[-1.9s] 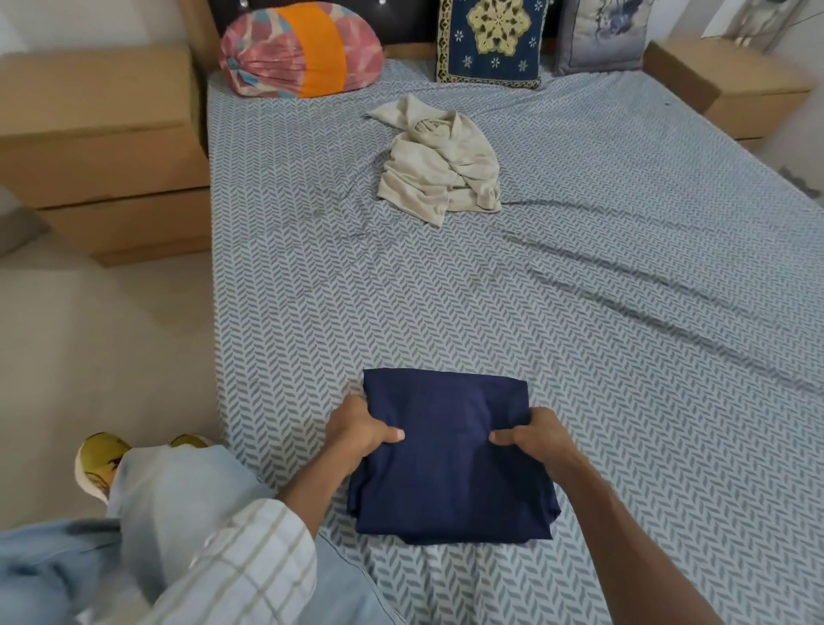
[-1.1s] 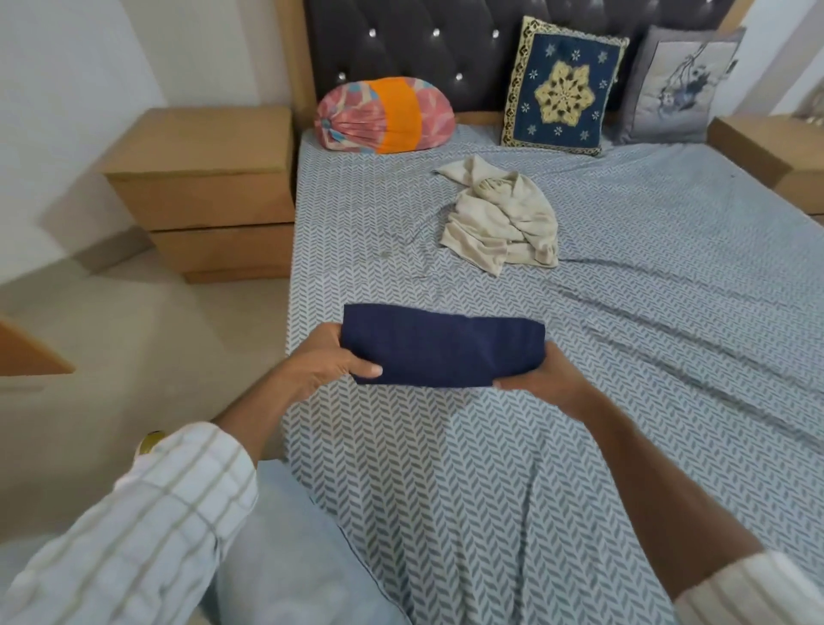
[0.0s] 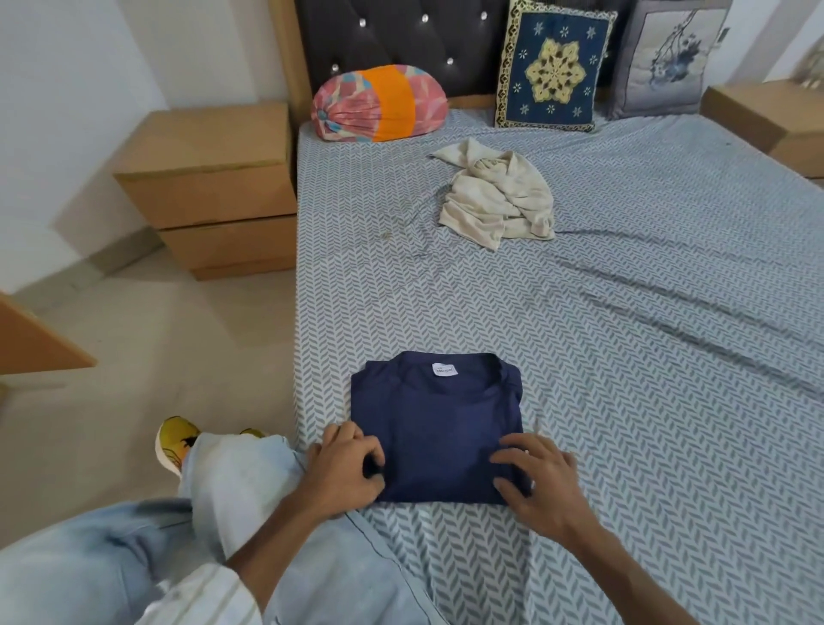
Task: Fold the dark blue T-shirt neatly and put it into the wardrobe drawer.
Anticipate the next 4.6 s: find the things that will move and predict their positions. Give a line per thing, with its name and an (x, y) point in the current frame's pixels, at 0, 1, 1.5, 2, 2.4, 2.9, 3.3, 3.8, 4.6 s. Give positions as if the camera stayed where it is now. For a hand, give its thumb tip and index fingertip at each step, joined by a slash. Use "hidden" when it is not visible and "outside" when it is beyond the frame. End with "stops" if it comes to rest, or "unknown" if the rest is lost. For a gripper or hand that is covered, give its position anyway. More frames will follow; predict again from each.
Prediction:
dark blue T-shirt: (438, 432) (440, 438) (442, 428) (395, 389) (289, 366) (201, 363) (74, 280) outside outside
left hand: (384, 477)/(386, 459) (388, 415)/(341, 400) (394, 395)/(398, 385) (337, 356)/(341, 350) (194, 336)/(209, 326) (104, 351)/(122, 346) outside outside outside
right hand: (496, 489)/(490, 462) (484, 411)/(510, 404) (473, 401)/(477, 397) (444, 363)/(438, 356) (336, 330)/(331, 320) (218, 317)/(221, 313) (102, 232)/(111, 230) outside outside

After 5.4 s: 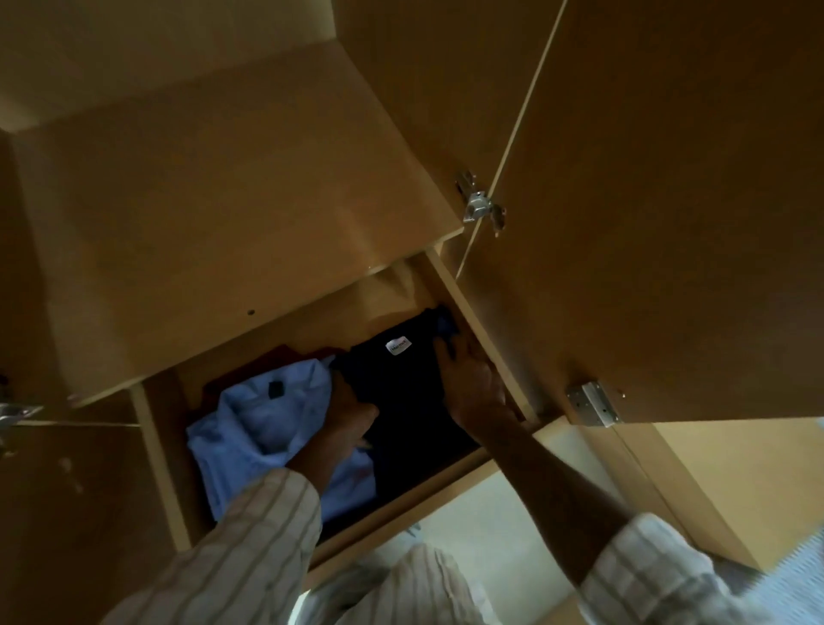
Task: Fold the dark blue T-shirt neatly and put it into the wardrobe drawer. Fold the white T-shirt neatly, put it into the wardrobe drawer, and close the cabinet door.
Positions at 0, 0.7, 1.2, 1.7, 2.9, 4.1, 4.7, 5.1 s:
left hand: (375, 410)/(342, 375) (362, 398)/(335, 362) (477, 542)/(477, 526) outside outside outside outside outside
right hand: (449, 383)/(442, 332) (461, 424)/(465, 408) (572, 596)/(569, 556) outside outside outside outside outside

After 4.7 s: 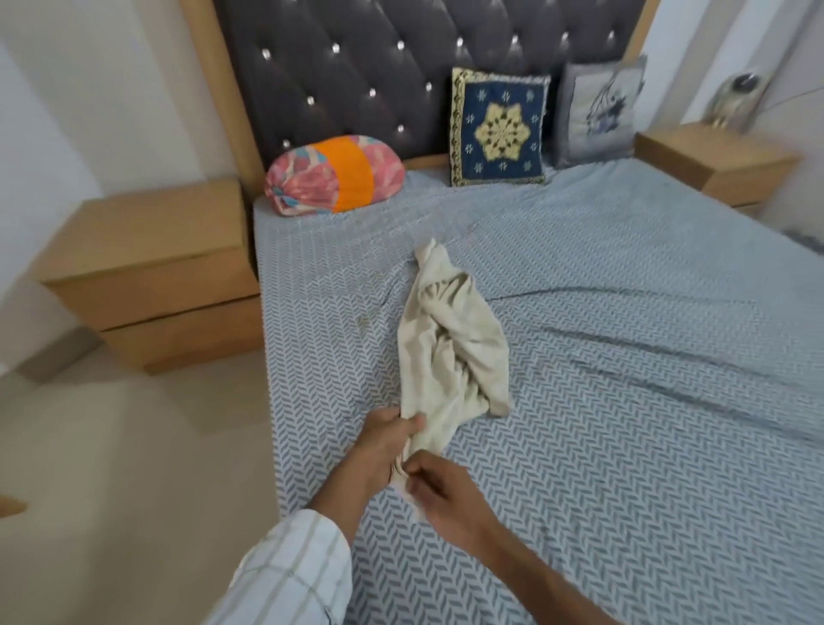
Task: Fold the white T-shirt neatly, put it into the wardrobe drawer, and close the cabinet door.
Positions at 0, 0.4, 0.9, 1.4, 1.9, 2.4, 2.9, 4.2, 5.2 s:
off-white T-shirt: (451, 354) (429, 436) (430, 424) (398, 381) (442, 391) (420, 426) (419, 407) (457, 406) (434, 377)
left hand: (423, 414)/(428, 419) (419, 518)/(434, 499) (375, 386)/(389, 385) (374, 387)/(370, 425) (442, 372)/(424, 371) (406, 303)/(427, 250) (395, 266)/(345, 289) (450, 180)/(452, 196) (265, 234)/(250, 269)
right hand: (413, 483)/(405, 488) (464, 408)/(443, 411) (431, 473)/(460, 504) (471, 299)/(465, 283) (495, 252)/(496, 250) (397, 285)/(420, 279) (446, 283)/(454, 312) (473, 208)/(537, 170) (616, 269)/(610, 253)

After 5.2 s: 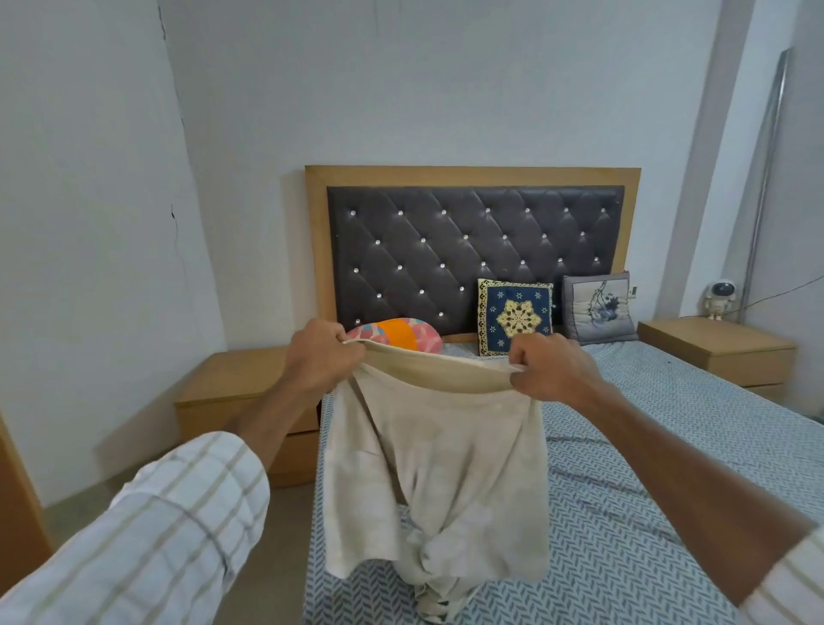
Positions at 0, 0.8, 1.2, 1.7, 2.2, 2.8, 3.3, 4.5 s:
off-white T-shirt: (440, 470) (470, 404) (512, 398) (522, 432) (510, 475) (512, 317) (519, 474) (512, 598)
left hand: (359, 345)/(353, 355) (389, 284)/(390, 277) (412, 292)/(422, 276) (421, 340)/(414, 335) (425, 393)/(432, 386) (415, 250)/(410, 250) (412, 504)/(420, 501) outside
right hand: (523, 377)/(517, 368) (574, 278)/(580, 284) (634, 246)/(644, 265) (674, 377)/(691, 372) (629, 413)/(622, 411) (664, 268)/(640, 269) (671, 567)/(647, 552) outside

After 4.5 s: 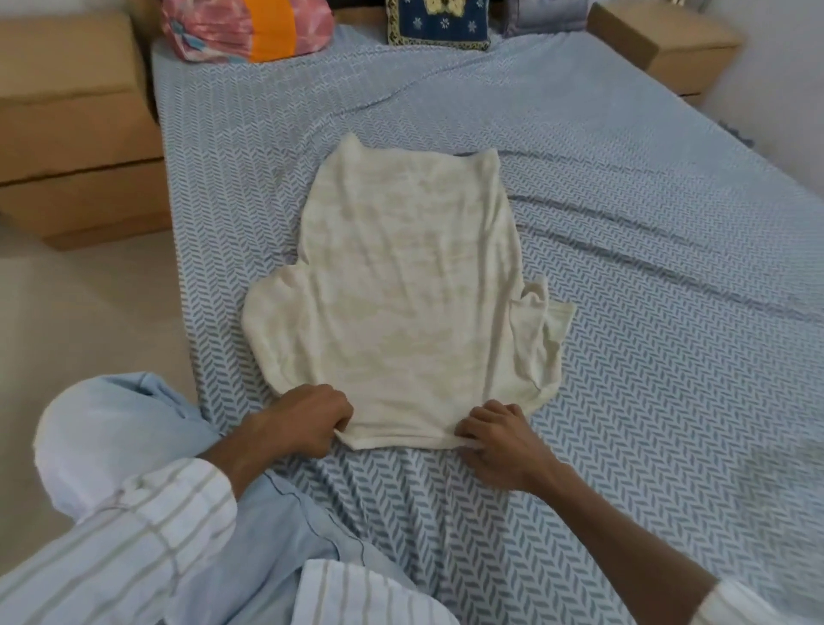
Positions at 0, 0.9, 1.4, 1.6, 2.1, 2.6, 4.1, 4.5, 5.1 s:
off-white T-shirt: (406, 303) (409, 288) (434, 253) (444, 234) (438, 246) (416, 293) (381, 304) (366, 270) (382, 271)
left hand: (319, 435)/(334, 433) (482, 435)/(487, 434) (573, 300)/(559, 295) (578, 294)/(569, 296) (568, 290)/(566, 265) (359, 340)/(366, 320) (222, 327)/(220, 313) (215, 309)/(195, 315) (210, 312)/(205, 329)
right hand: (460, 451)/(460, 439) (632, 343)/(626, 359) (612, 352)/(606, 360) (623, 352)/(619, 361) (625, 352)/(623, 363) (482, 355)/(485, 343) (246, 311)/(233, 309) (233, 294)/(220, 286) (238, 296)/(238, 294)

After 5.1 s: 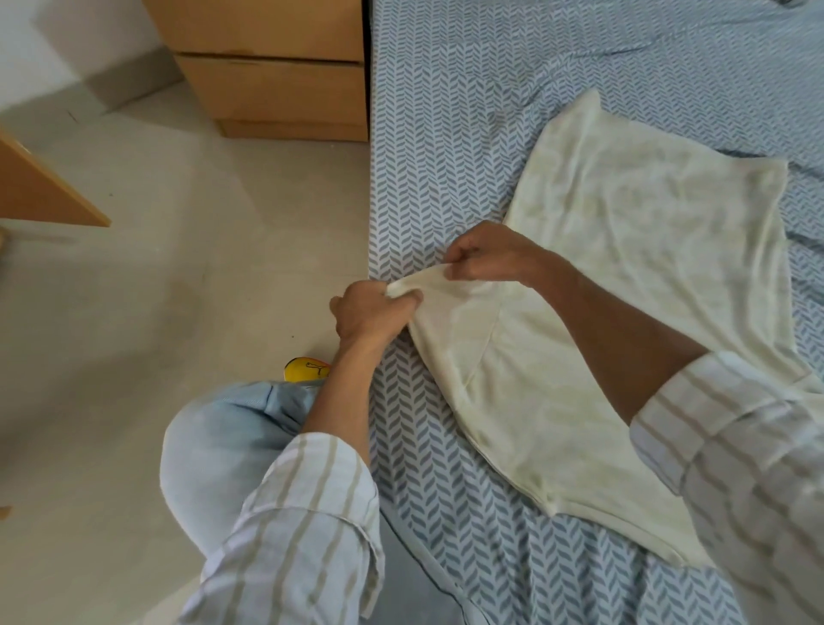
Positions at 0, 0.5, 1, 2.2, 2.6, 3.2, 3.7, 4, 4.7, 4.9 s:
off-white T-shirt: (631, 303) (629, 308) (588, 331) (587, 325) (588, 326) (586, 323) (586, 323) (600, 300) stops
left hand: (419, 290)/(407, 306) (397, 304)/(374, 290) (504, 253)/(490, 250) (500, 244)/(492, 244) (496, 241)/(494, 240) (487, 255)/(506, 253) (685, 229)/(671, 220) (812, 187)/(792, 171) (814, 156)/(792, 153) (811, 184)/(806, 168)
right hand: (444, 275)/(445, 273) (445, 267)/(444, 250) (532, 171)/(539, 165) (560, 96)/(574, 93) (546, 99)/(561, 90) (739, 260)/(736, 248) (787, 312)/(801, 314) (775, 313)/(807, 307) (812, 308)/(809, 311) (791, 310)/(806, 304)

